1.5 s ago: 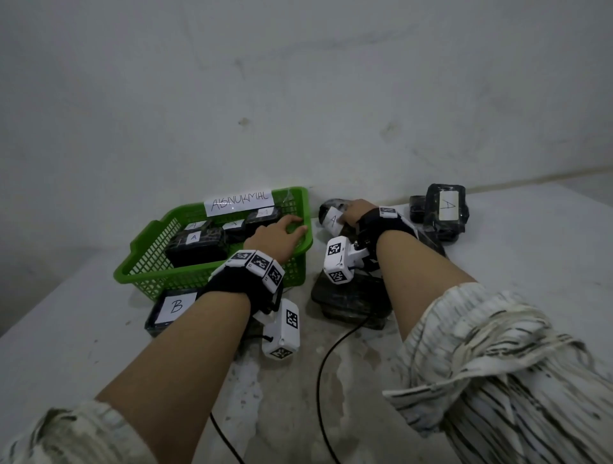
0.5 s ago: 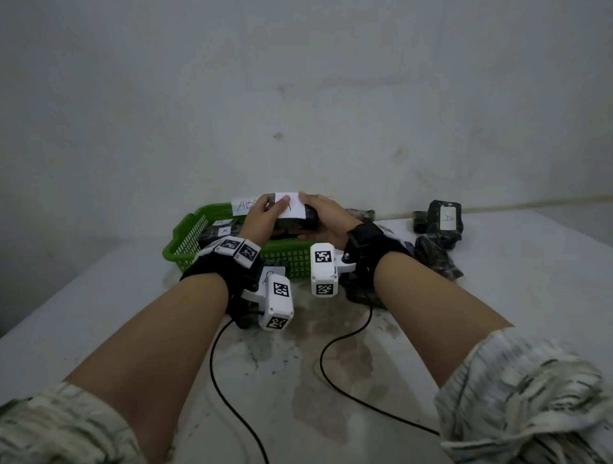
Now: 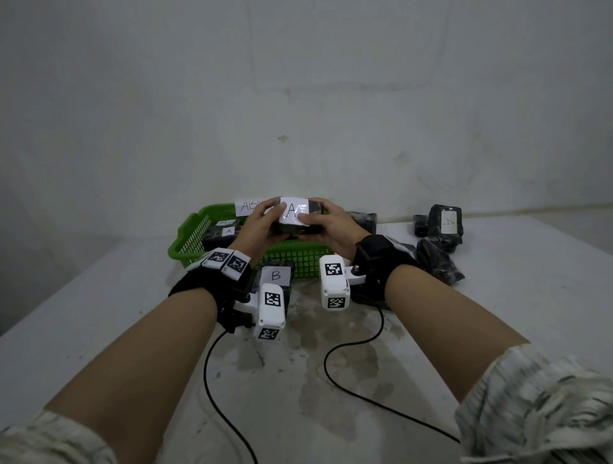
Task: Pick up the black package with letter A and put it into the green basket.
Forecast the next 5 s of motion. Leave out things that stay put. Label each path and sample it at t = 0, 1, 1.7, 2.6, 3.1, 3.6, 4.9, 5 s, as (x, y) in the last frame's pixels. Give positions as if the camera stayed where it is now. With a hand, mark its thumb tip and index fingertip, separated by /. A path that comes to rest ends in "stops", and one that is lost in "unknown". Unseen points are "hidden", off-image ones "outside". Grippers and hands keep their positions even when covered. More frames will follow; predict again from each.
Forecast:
small black package labeled A: (297, 214) (299, 225) (291, 216) (289, 217) (290, 220) (290, 226) (283, 231) (281, 228)
left hand: (284, 206)/(286, 200) (294, 245)/(290, 205) (281, 204)/(280, 201) (274, 210)/(270, 193) (286, 217)/(282, 201) (283, 218)/(289, 200) (278, 216)/(278, 207) (273, 214)/(275, 205)
right hand: (299, 215)/(300, 203) (309, 197)/(295, 221) (292, 205)/(291, 205) (302, 219)/(302, 207) (292, 235)/(292, 219) (293, 214)/(288, 220) (282, 224)/(289, 210) (283, 230)/(287, 209)

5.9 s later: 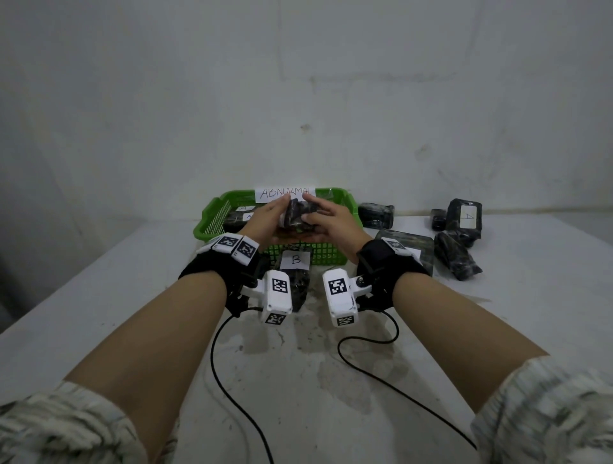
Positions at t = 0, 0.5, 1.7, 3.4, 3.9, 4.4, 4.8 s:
small black package labeled A: (300, 214) (302, 206) (311, 206) (288, 220) (293, 223) stops
left hand: (292, 194)/(302, 204) (293, 196)/(282, 185) (305, 202)/(300, 192) (211, 230)/(204, 223) (209, 228)/(203, 226) (348, 206)/(336, 201) (365, 220)/(347, 213)
right hand: (303, 218)/(301, 196) (299, 214)/(309, 194) (327, 218)/(315, 202) (296, 219)/(299, 220) (298, 207)/(301, 209) (376, 201)/(386, 197) (368, 221)/(383, 203)

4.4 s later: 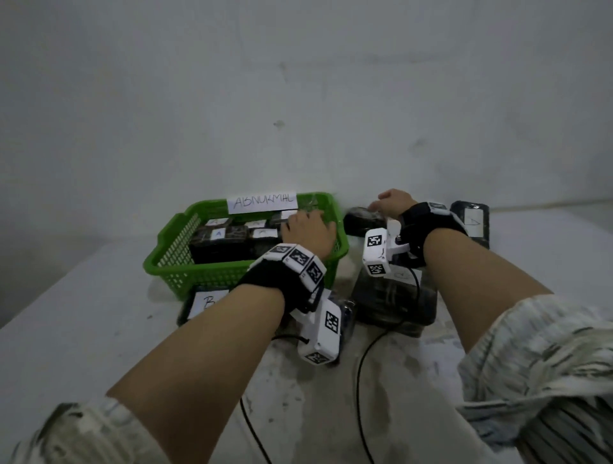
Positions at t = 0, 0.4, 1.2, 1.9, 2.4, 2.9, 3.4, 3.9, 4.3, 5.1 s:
black wrapped package labeled A: (363, 221) (361, 220) (379, 204) (283, 200) (278, 212) (277, 209) (273, 209) (270, 205) (279, 209) (282, 210)
left hand: (331, 220)/(319, 213) (353, 235)/(332, 224) (345, 222)/(327, 217) (254, 178)/(256, 191) (258, 192)/(246, 208) (266, 217)/(252, 209) (262, 204)/(246, 182) (255, 199)/(247, 210) (265, 208)/(253, 203) (270, 215)/(249, 182)
right hand: (366, 209)/(378, 202) (359, 231)/(375, 207) (383, 197)/(390, 203) (300, 186)/(292, 194) (285, 195)/(292, 206) (277, 214)/(288, 211) (273, 206)/(286, 200) (278, 200)/(288, 192) (284, 192)/(282, 201) (288, 189)/(281, 215)

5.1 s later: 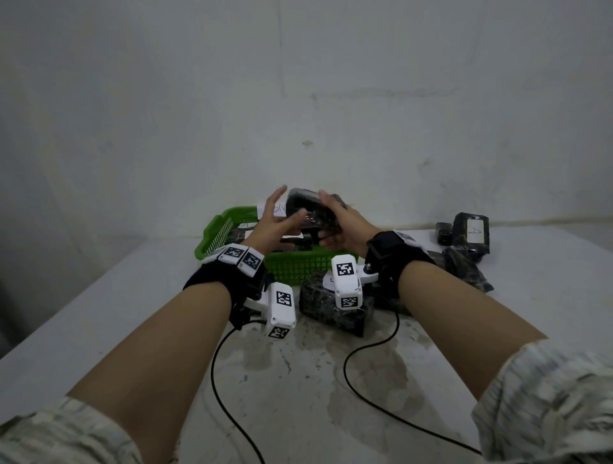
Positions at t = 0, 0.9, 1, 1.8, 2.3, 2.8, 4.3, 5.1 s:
black wrapped package labeled A: (314, 209) (307, 203) (310, 202) (307, 198) (311, 193) (305, 201) (317, 210) (309, 219)
left hand: (306, 212)/(287, 186) (294, 198)/(281, 201) (299, 198)/(283, 198) (296, 198)/(277, 193) (297, 197)/(296, 190) (298, 189)/(286, 191) (306, 214)/(302, 208) (308, 215)/(295, 206)
right hand: (321, 192)/(312, 214) (309, 195)/(311, 200) (312, 193)/(311, 200) (308, 202)/(313, 195) (323, 184)/(321, 180) (306, 213)/(311, 179) (314, 199)/(321, 185) (312, 193)/(307, 196)

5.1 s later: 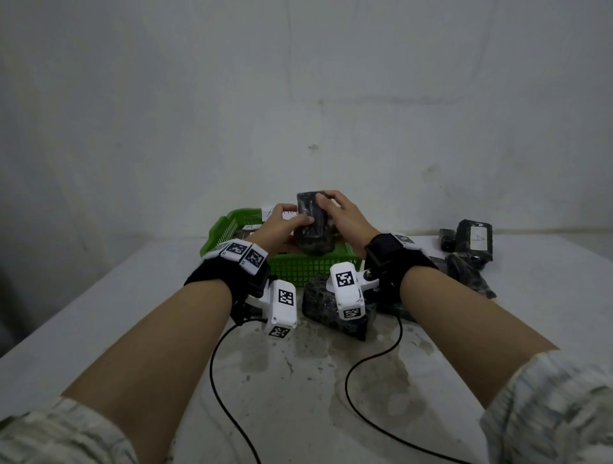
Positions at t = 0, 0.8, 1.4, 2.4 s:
black wrapped package labeled A: (314, 222) (304, 216) (268, 209) (251, 211)
left hand: (313, 218)/(301, 209) (306, 201)/(316, 210) (243, 186)/(266, 210) (226, 189)/(236, 194)
right hand: (318, 197)/(313, 200) (308, 213)/(329, 178) (299, 231)/(279, 224) (268, 204)/(270, 206)

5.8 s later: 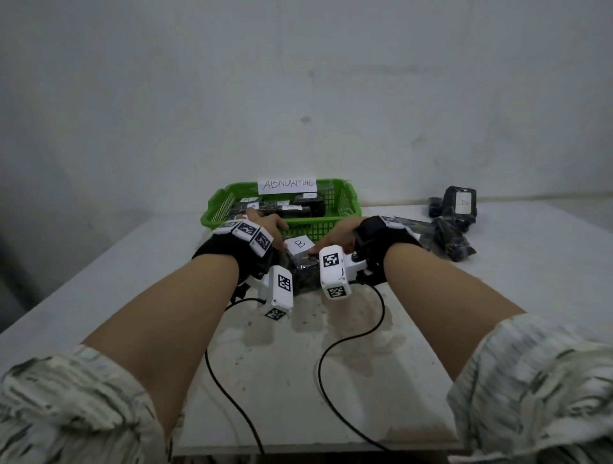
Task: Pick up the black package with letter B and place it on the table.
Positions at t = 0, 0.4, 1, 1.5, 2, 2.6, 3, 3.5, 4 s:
large flat black package labeled B: (418, 235) (418, 235) (391, 240) (394, 188) (331, 177) (325, 178) (324, 161) (320, 175) (320, 182)
left hand: (289, 247)/(283, 229) (336, 227)/(331, 217) (360, 231)/(351, 228) (354, 193)/(342, 199) (299, 176)/(287, 167) (301, 166)/(284, 169) (315, 168)/(293, 164) (311, 171)/(300, 160) (308, 176)/(292, 161)

